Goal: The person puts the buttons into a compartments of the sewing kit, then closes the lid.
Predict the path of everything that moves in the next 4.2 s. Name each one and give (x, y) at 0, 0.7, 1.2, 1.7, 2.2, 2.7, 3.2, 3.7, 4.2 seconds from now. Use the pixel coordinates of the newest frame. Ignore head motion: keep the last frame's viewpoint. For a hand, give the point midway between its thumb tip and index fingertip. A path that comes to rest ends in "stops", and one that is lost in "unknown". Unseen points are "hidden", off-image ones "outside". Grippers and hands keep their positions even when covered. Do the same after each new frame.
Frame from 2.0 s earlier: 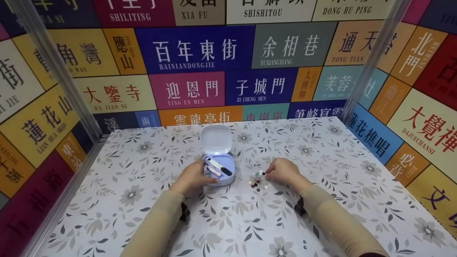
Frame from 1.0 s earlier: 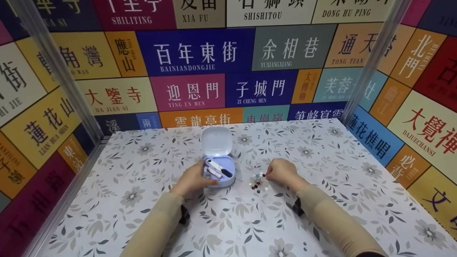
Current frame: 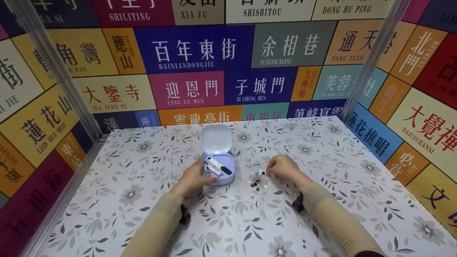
small white button: (266, 173) (266, 170) (265, 168) (264, 165) (262, 163) (260, 162) (255, 163) (252, 161) (247, 161)
right hand: (273, 169) (272, 165) (270, 163) (270, 160) (268, 157) (265, 156) (260, 157) (257, 156) (253, 156)

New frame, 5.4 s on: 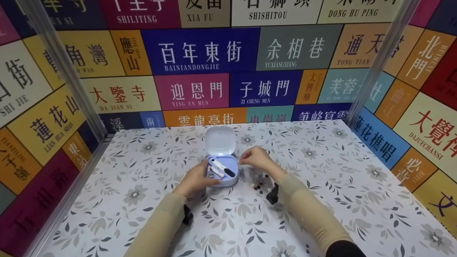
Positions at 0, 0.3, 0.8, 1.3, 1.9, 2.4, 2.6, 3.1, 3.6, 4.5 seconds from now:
right hand: (245, 159) (243, 160) (240, 161) (238, 164) (238, 164) (245, 160) (253, 159) (266, 164) (272, 169) (272, 173)

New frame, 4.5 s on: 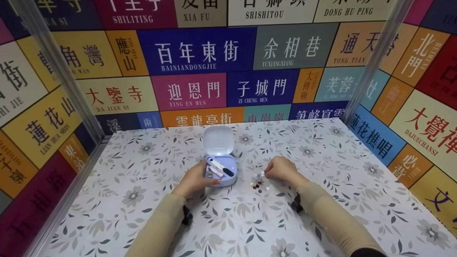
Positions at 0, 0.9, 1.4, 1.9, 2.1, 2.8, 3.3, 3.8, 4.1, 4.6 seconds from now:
dark round button: (266, 175) (266, 174) (266, 170) (265, 169) (264, 168) (261, 163) (257, 162) (253, 162) (251, 162) (247, 162)
right hand: (270, 172) (271, 168) (270, 164) (270, 164) (268, 163) (266, 159) (262, 157) (258, 157) (256, 157) (252, 157)

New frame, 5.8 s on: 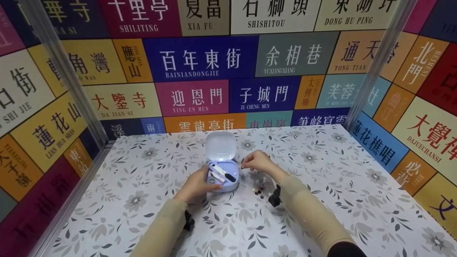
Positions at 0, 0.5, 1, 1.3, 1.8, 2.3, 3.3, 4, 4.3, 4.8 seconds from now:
right hand: (247, 163) (242, 163) (240, 164) (239, 166) (239, 167) (240, 167) (252, 164) (266, 171) (268, 172) (269, 174)

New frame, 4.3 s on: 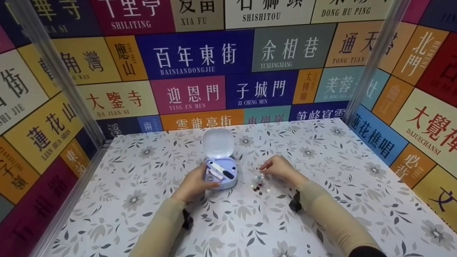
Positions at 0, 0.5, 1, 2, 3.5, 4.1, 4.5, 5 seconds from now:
small pale translucent button: (262, 175) (262, 175) (262, 175) (264, 175) (265, 168) (262, 167) (259, 167) (258, 166)

